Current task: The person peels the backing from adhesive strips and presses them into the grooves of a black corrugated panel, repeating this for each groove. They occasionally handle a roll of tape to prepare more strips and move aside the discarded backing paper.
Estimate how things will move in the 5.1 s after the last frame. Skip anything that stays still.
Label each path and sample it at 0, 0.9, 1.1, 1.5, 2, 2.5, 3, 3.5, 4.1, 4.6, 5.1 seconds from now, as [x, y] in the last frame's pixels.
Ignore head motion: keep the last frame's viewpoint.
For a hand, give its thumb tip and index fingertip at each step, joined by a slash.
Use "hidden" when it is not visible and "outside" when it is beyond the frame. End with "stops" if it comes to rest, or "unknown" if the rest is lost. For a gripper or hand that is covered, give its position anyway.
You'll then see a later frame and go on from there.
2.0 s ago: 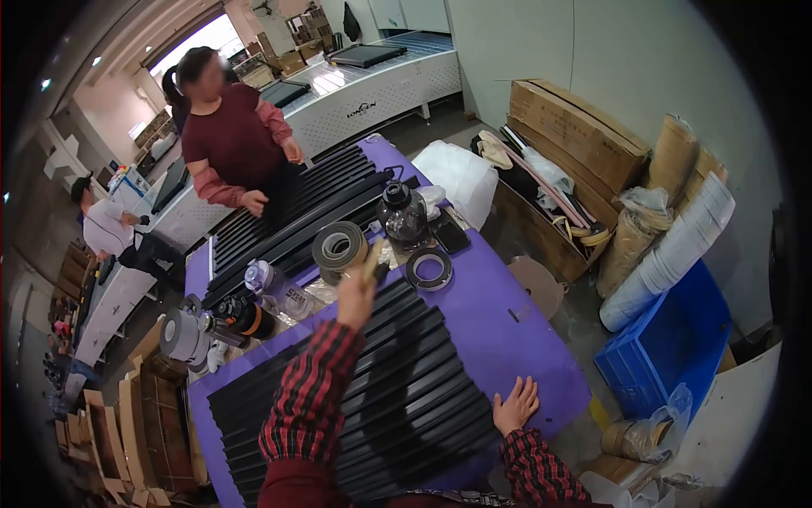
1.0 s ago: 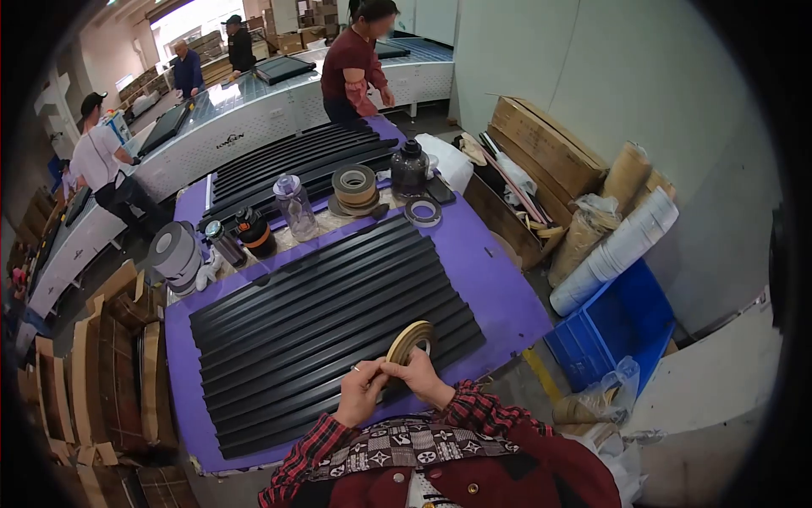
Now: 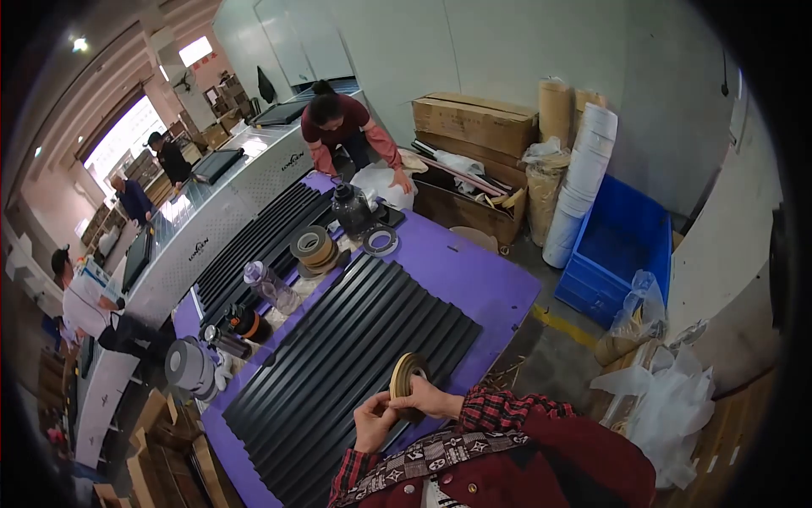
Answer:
roll of tan-backed foam tape: [407, 380] [550, 307] [560, 307] [571, 332] hidden hidden hidden hidden hidden hidden hidden
black adhesive foam strip: hidden [432, 354] [428, 350] [389, 354] [476, 376] [452, 397] [430, 406] [421, 420] [374, 395] [381, 418] [388, 407]
left hand: [393, 404]/[393, 395] [339, 347]/[345, 343] [340, 365]/[343, 365] [296, 379]/[301, 386] [450, 390]/[449, 390] [444, 402]/[443, 402] [422, 412]/[422, 409] [407, 426]/[406, 425] [352, 408]/[352, 407] [362, 434]/[364, 443] [385, 406]/[392, 418]
right hand: [391, 404]/[391, 390] [533, 313]/[539, 303] [546, 309]/[553, 299] [572, 331]/[566, 332] [526, 398]/[529, 403] [516, 405]/[517, 409] [526, 409]/[526, 412] [498, 408]/[497, 411] [411, 397]/[406, 389] [401, 410]/[392, 401] [393, 411]/[392, 409]

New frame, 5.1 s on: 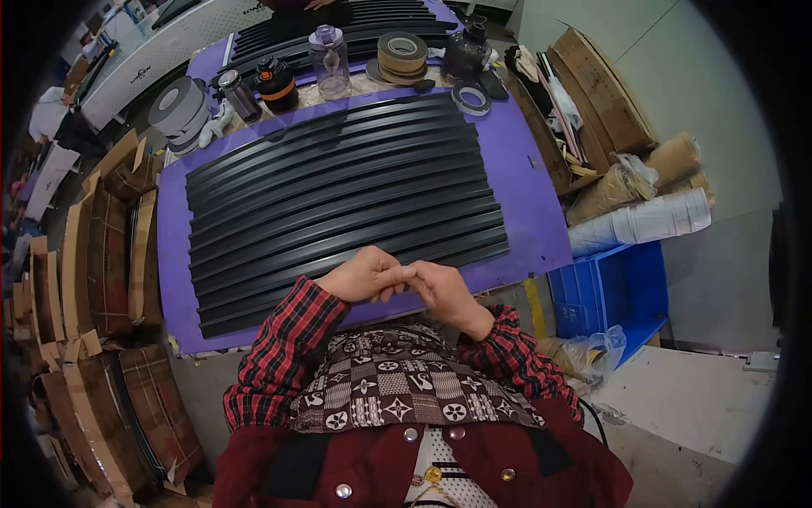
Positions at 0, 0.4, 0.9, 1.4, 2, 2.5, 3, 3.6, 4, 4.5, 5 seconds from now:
black adhesive foam strip: [406, 272] [419, 259] [442, 261] [437, 262] [443, 253] [534, 211] [560, 219] [595, 129] [228, 187] [228, 204] [247, 195]
tan backing paper strip: hidden hidden hidden hidden [432, 253] [399, 229] [413, 261] [499, 204] [457, 204] [394, 205] [327, 210]
left hand: [405, 270]/[400, 287] [413, 262]/[412, 266] [428, 255]/[439, 263] [423, 253]/[435, 259] [411, 252]/[423, 256] [304, 244]/[311, 242] [283, 262]/[299, 258] [366, 216]/[368, 216] [221, 203]/[219, 202] [222, 203]/[221, 204] [227, 205]/[224, 206]
right hand: [410, 280]/[408, 277] [429, 262]/[428, 260] [443, 262]/[440, 258] [444, 267]/[434, 252] [457, 252]/[459, 245] [633, 202]/[631, 203] [667, 187]/[668, 188] outside [236, 175]/[236, 173] [233, 202]/[238, 203] [275, 187]/[270, 184]

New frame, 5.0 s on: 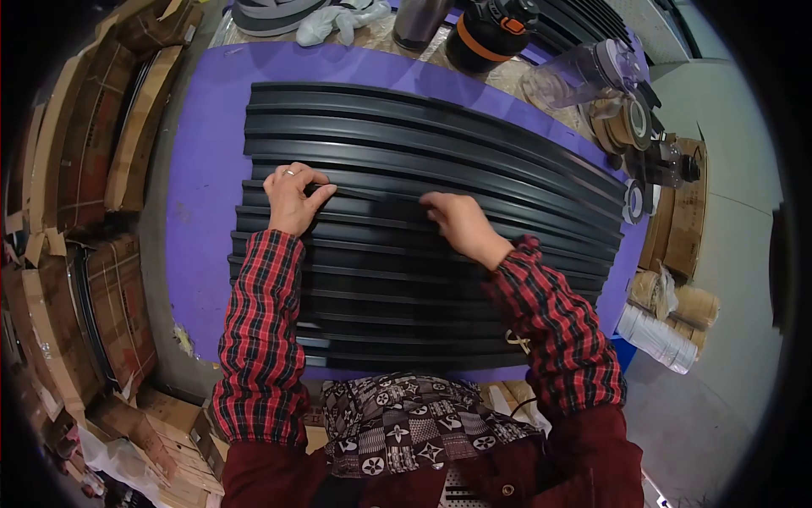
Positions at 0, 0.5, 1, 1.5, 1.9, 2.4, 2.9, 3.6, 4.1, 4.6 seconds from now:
black adhesive foam strip: [378, 194] [479, 211] [488, 214] [492, 212] [532, 221] [611, 267] [594, 259] [597, 255] [595, 238] [592, 240]
tan backing paper strip: [518, 340] [563, 298] [570, 312] [576, 325] [610, 270] [612, 307] [646, 283] hidden hidden hidden
left hand: [331, 189]/[323, 184] [326, 188]/[321, 185] [322, 189]/[317, 186] [321, 187]/[315, 185] [378, 187]/[376, 178] [603, 273]/[594, 283] [594, 306]/[589, 290] [640, 296]/[643, 280] [567, 231]/[566, 227] [563, 233]/[561, 229]
right hand: [434, 215]/[426, 201] [567, 245]/[566, 239] [567, 236]/[570, 237] [570, 245]/[576, 234] [643, 301]/[641, 301] [629, 339]/[633, 335] [692, 323]/[689, 320] [660, 291]/[666, 280] [618, 254]/[618, 252] [615, 250]/[616, 251]

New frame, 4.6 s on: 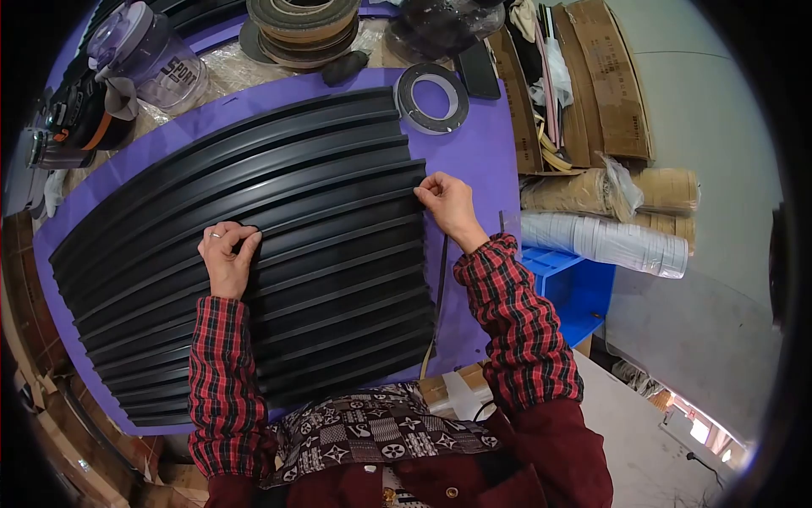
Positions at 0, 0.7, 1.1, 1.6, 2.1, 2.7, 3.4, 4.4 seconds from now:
black adhesive foam strip: hidden hidden [474, 252] [614, 331] [698, 401] [66, 302] [67, 309] [98, 284]
tan backing paper strip: hidden [504, 244] [481, 250] [436, 263] [354, 345] [121, 407] hidden [132, 381]
left hand: [257, 237]/[253, 233] [415, 189]/[413, 186] [440, 225]/[450, 222] [320, 269]/[322, 260] [355, 368]/[353, 363] [74, 311]/[71, 309] [65, 316]/[65, 310] [70, 307]/[72, 305]
right hand: [419, 189]/[424, 190] [423, 191]/[425, 185] [493, 182]/[486, 175] [693, 354]/[695, 346] unknown

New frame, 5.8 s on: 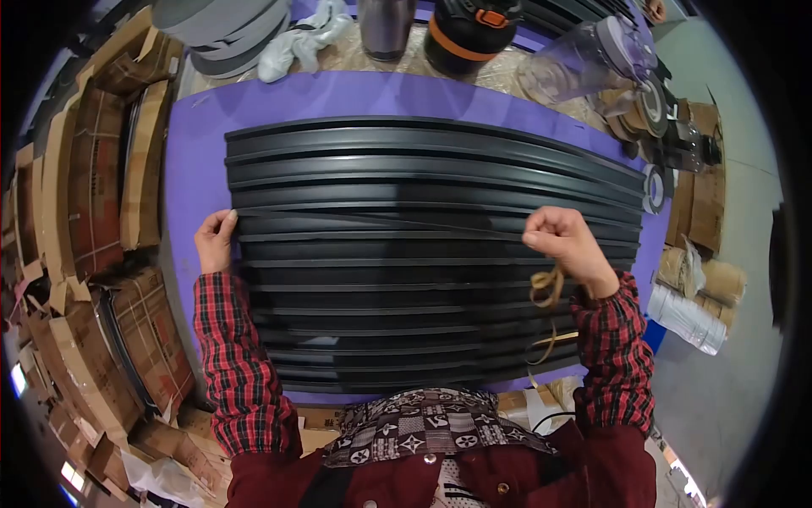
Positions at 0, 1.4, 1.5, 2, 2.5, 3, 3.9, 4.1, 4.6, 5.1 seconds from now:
black adhesive foam strip: [381, 221] [388, 207] [391, 206] [458, 209] [554, 322] [497, 279] [638, 273] [625, 256] [612, 233] [588, 212]
tan backing paper strip: [548, 290] [535, 286] [537, 276] [576, 339] [562, 292] [489, 285] [677, 281] [662, 294] [607, 311] [607, 311]
left hand: [233, 214]/[233, 213] [228, 214]/[230, 212] [229, 212]/[231, 210] [232, 207]/[233, 206] [516, 278]/[499, 296] [495, 288]/[497, 289] [670, 311]/[665, 292] [662, 288]/[659, 274] [602, 253]/[599, 247] [454, 200]/[451, 197]
right hand: [528, 234]/[528, 238] [502, 213]/[509, 207] [517, 212]/[515, 213] [618, 250]/[616, 241] [599, 399]/[602, 390] [529, 265]/[540, 248] [732, 323]/[730, 320] [716, 300]/[720, 294] [653, 246]/[651, 244] [639, 229]/[639, 229]

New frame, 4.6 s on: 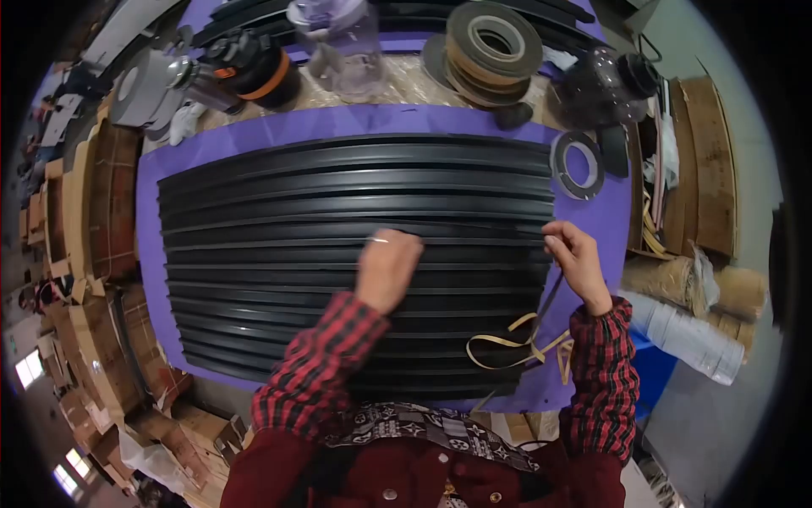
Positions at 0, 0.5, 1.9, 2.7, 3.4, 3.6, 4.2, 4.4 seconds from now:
black adhesive foam strip: [463, 227] [436, 206] [486, 202] [472, 196] [470, 212] stops
left hand: [417, 252]/[416, 245] [270, 215]/[270, 212] [437, 201]/[438, 194] [425, 199]/[426, 192] [382, 212]/[374, 209] stops
right hand: [549, 238]/[546, 236] [550, 221]/[551, 222] [555, 224]/[558, 220] stops

